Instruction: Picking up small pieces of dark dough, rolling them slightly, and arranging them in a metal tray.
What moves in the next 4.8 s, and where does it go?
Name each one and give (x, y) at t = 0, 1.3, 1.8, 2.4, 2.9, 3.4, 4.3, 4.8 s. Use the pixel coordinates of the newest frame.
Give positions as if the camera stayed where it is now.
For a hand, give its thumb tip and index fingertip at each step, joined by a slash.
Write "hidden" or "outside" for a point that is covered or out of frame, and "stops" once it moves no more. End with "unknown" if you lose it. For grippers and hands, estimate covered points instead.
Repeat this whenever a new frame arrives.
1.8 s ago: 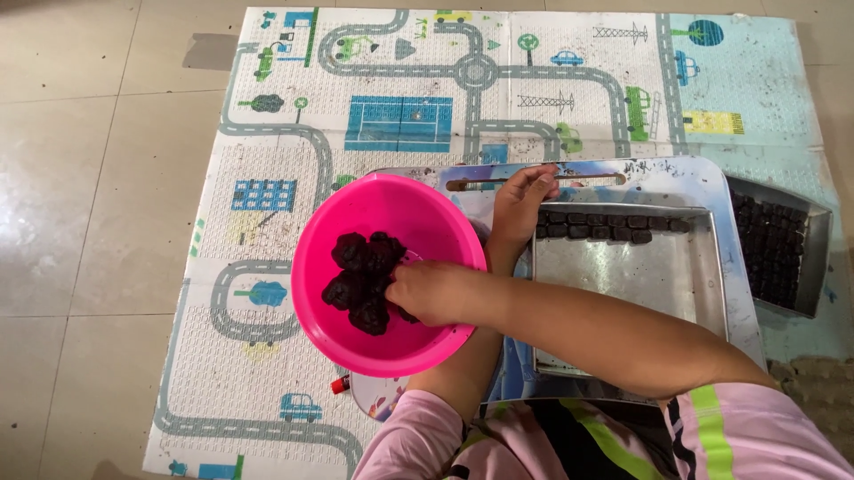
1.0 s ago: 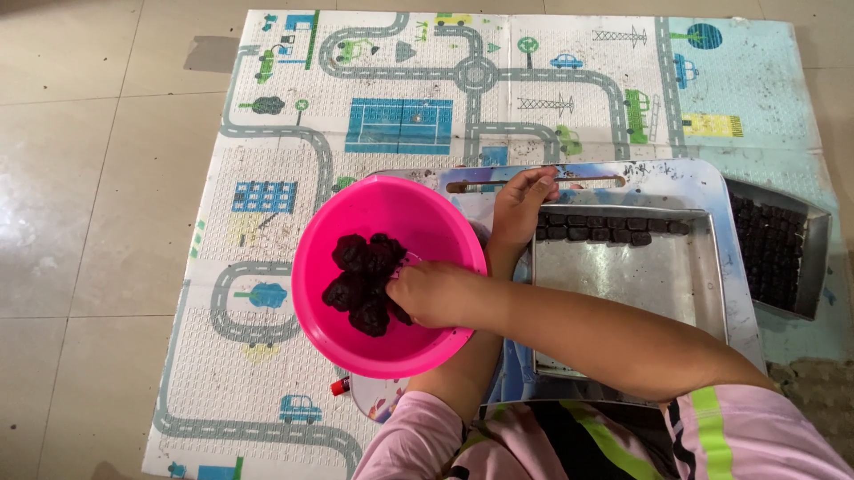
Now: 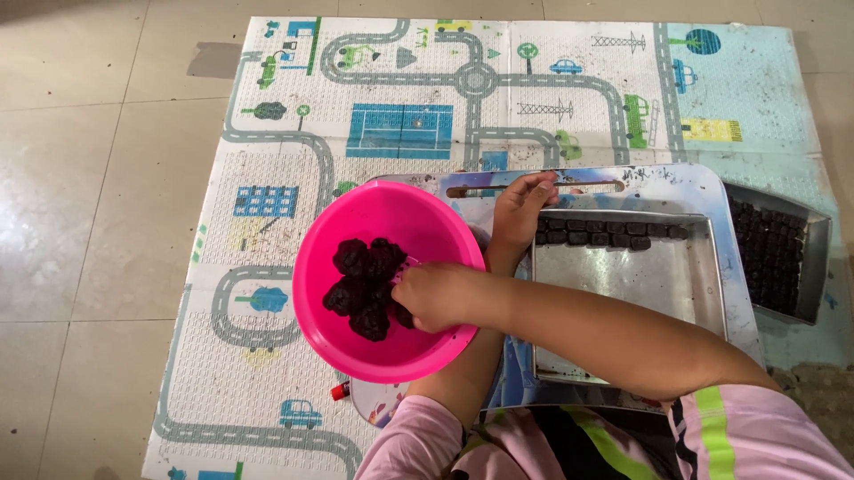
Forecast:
left hand: (549, 181)/(551, 173) (546, 183)/(549, 175) (522, 177)/(546, 175) (541, 190)/(548, 186) (537, 189)/(543, 197) (540, 188)/(546, 203) (534, 190)/(548, 198) (545, 191)/(552, 207)
right hand: (416, 317)/(420, 308) (414, 293)/(406, 286) (559, 190)/(556, 170) (561, 194)/(558, 181) (552, 207)/(555, 179) (553, 198)/(557, 183) (554, 199)/(551, 174) (548, 206)/(547, 182)

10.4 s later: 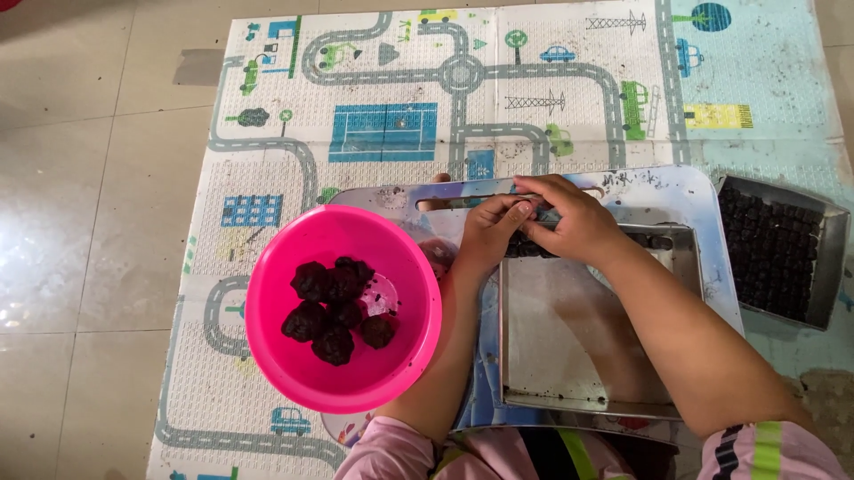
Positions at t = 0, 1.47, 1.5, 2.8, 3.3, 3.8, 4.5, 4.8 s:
left hand: (524, 203)/(530, 206) (525, 206)/(532, 187) (525, 206)/(532, 187) (518, 201)/(526, 196) (516, 204)/(520, 185) (522, 205)/(513, 176) stops
right hand: (523, 222)/(515, 183) (524, 218)/(531, 210) (524, 217)/(531, 210) (526, 209)/(516, 186) (532, 202)/(527, 183) (526, 210)/(522, 190) (524, 212)/(518, 197) (523, 214)/(518, 197)

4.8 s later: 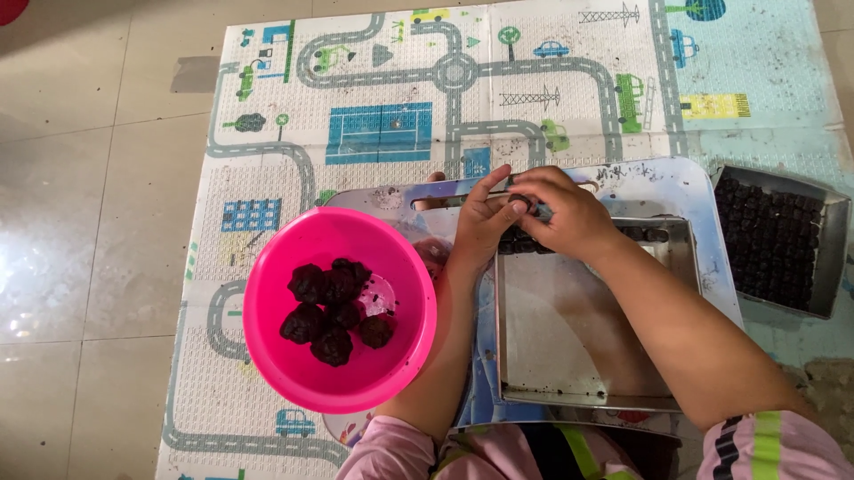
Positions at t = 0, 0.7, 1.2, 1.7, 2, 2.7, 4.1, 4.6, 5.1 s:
small piece of dark dough: (522, 201) (521, 191) (519, 183) (520, 187) (519, 188) (517, 190) (518, 198) stops
right hand: (517, 207)/(510, 191) (518, 210)/(519, 180) (532, 189)/(529, 172) (539, 187)/(532, 179) (534, 190)/(532, 177) (530, 194)/(529, 185) (518, 208)/(513, 189) (514, 212)/(508, 191) (520, 218)/(502, 183)

